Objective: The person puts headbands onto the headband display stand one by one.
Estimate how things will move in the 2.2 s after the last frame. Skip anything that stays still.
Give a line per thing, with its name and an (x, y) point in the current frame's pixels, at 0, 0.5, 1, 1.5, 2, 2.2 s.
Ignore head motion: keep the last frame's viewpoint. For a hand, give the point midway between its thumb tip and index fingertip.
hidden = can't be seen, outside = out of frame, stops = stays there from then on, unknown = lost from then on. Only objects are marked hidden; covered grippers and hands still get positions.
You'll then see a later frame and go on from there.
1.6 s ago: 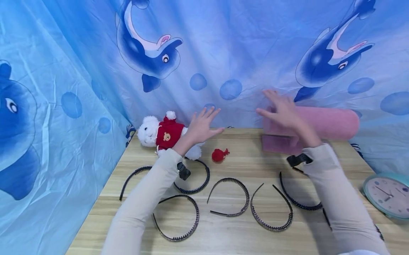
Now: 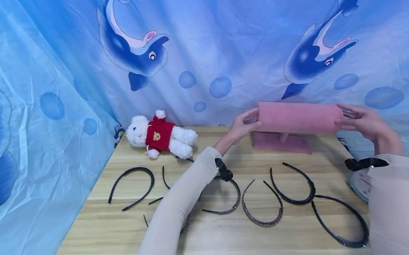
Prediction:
pink headband display stand: (297, 121) (275, 119) (253, 118) (238, 117) (228, 117) (228, 117)
left hand: (257, 116) (236, 113) (214, 112) (199, 111) (190, 111) (190, 111)
right hand: (335, 110) (311, 109) (286, 107) (269, 106) (259, 106) (258, 105)

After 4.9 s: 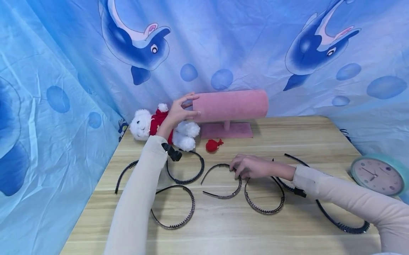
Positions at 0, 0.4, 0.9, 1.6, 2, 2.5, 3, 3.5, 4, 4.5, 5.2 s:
dark toothed headband: (223, 181) (222, 180) (221, 177) (233, 152) (254, 139) (281, 126) (287, 117) (277, 109) (272, 105) (270, 103) (268, 103)
right hand: (235, 180) (236, 180) (234, 175) (244, 149) (260, 131) (288, 115) (294, 107) (282, 100) (272, 96) (267, 93) (263, 91)

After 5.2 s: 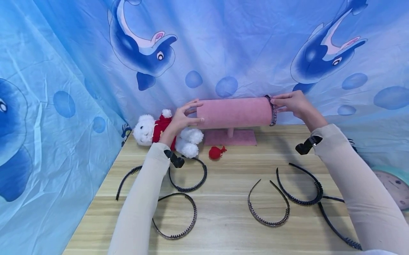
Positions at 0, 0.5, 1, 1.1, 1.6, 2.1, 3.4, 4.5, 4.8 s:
dark toothed headband: (273, 110) (273, 111) (273, 111) (272, 111) (270, 111) (269, 111) (256, 112) (245, 113) (244, 112)
right hand: (268, 98) (269, 97) (269, 103) (269, 102) (267, 103) (267, 107) (254, 107) (243, 107) (242, 107)

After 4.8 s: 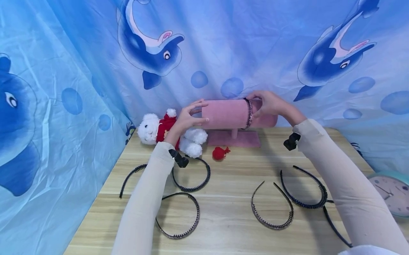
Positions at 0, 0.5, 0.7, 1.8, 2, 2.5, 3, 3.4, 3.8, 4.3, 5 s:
dark toothed headband: (249, 113) (242, 114) (240, 113) (217, 113) stops
right hand: (247, 108) (239, 107) (237, 106) (213, 108) (210, 108) (212, 107) (229, 118) (243, 148) (250, 184) (252, 202) (250, 202)

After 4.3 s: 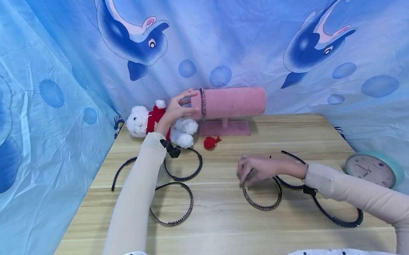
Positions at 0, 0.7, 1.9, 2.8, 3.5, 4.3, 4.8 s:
dark toothed headband: (262, 190) (261, 189) (253, 164) (263, 140) (279, 127) (281, 113) (278, 104)
right hand: (242, 188) (241, 189) (248, 150) (268, 127) (290, 115) (293, 106) (288, 101)

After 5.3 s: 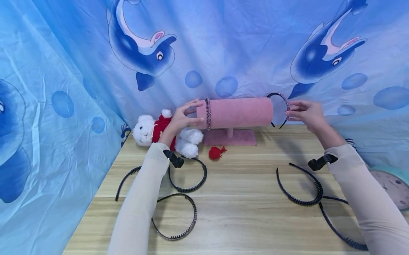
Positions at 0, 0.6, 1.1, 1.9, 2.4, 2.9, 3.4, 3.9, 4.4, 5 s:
dark toothed headband: (279, 109) (274, 110) (272, 111) (271, 111) stops
right hand: (285, 108) (275, 111) (271, 112) (270, 108) (271, 106) (267, 102) (266, 101) (265, 104) stops

